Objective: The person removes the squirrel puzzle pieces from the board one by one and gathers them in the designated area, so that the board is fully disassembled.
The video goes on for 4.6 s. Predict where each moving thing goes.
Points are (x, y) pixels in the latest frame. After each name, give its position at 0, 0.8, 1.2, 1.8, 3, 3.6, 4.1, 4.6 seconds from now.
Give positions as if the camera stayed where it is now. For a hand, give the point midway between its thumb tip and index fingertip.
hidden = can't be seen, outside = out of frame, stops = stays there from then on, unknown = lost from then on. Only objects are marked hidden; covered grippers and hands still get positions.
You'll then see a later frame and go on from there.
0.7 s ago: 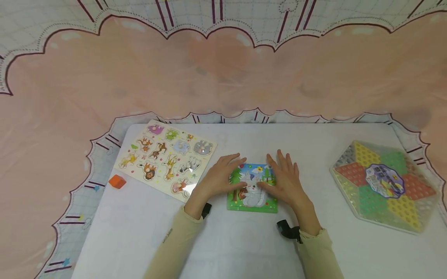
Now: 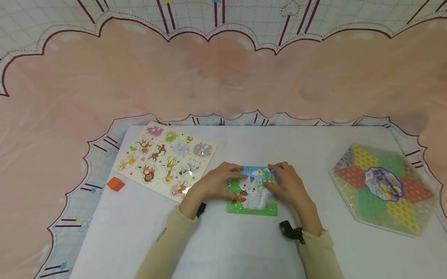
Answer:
puzzle piece with sky, flower and trees: (267, 176) (268, 175) (268, 175) (269, 159) (285, 132) stops
right hand: (262, 175) (263, 178) (264, 178) (270, 155) (284, 130) (284, 131) (286, 129) (266, 181)

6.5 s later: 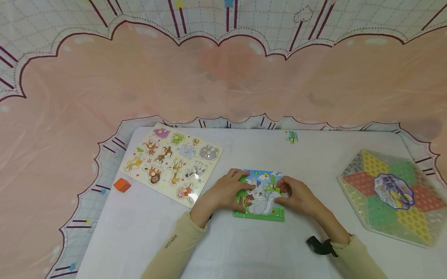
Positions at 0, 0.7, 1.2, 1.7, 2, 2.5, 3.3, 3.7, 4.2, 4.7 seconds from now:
puzzle piece with squirrel tail tip: (275, 195) (274, 194) (274, 193) (272, 192) (273, 192) (273, 189) (280, 175) (285, 164) (292, 150) (292, 148)
right hand: (271, 195) (271, 194) (269, 196) (271, 200) (272, 201) (271, 195) (280, 174) (286, 163) (293, 150) (293, 147)

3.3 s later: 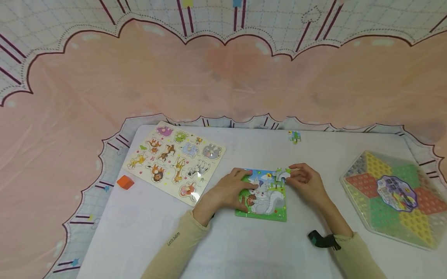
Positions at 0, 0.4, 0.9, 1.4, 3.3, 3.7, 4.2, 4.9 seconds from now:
puzzle piece with squirrel tail tip: (283, 175) (288, 165) (295, 150) stops
right hand: (283, 174) (289, 163) (296, 150) (296, 148) (294, 151) (295, 151) (296, 152) (272, 208)

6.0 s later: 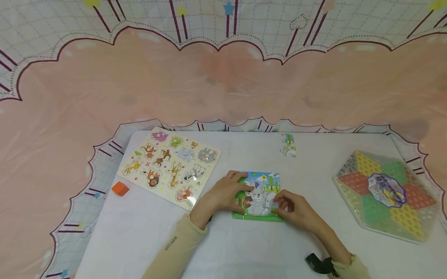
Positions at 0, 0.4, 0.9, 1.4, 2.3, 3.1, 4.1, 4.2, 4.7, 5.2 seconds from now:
puzzle piece with tail base and grass: (274, 204) (281, 181) (291, 162) stops
right hand: (269, 207) (283, 180) (291, 162) (290, 163) (292, 159) (271, 174) (254, 181) stops

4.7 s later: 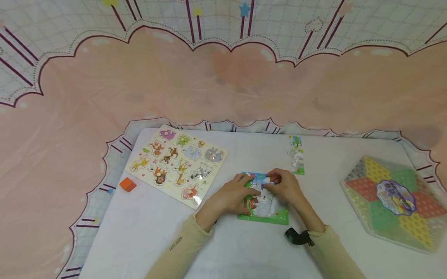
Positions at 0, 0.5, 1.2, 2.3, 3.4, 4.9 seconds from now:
blue sky puzzle piece: (263, 180) (262, 180) (261, 180) (278, 136) stops
right hand: (260, 181) (262, 180) (263, 182) (280, 133) (275, 133) (274, 139)

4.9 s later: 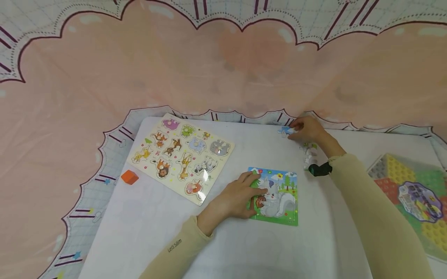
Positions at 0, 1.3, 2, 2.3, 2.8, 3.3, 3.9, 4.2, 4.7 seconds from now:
puzzle piece with squirrel face: (272, 194) (272, 194) (271, 190) (271, 187) (271, 187) (271, 187) (273, 182) (283, 168) (286, 149)
left hand: (256, 201) (257, 198) (255, 195) (255, 197) (257, 205) (258, 207) (258, 209) (261, 210) (262, 203)
right hand: (284, 133) (269, 187) (268, 190) (270, 185) (271, 183) (271, 181) (273, 175) (281, 162) (285, 143)

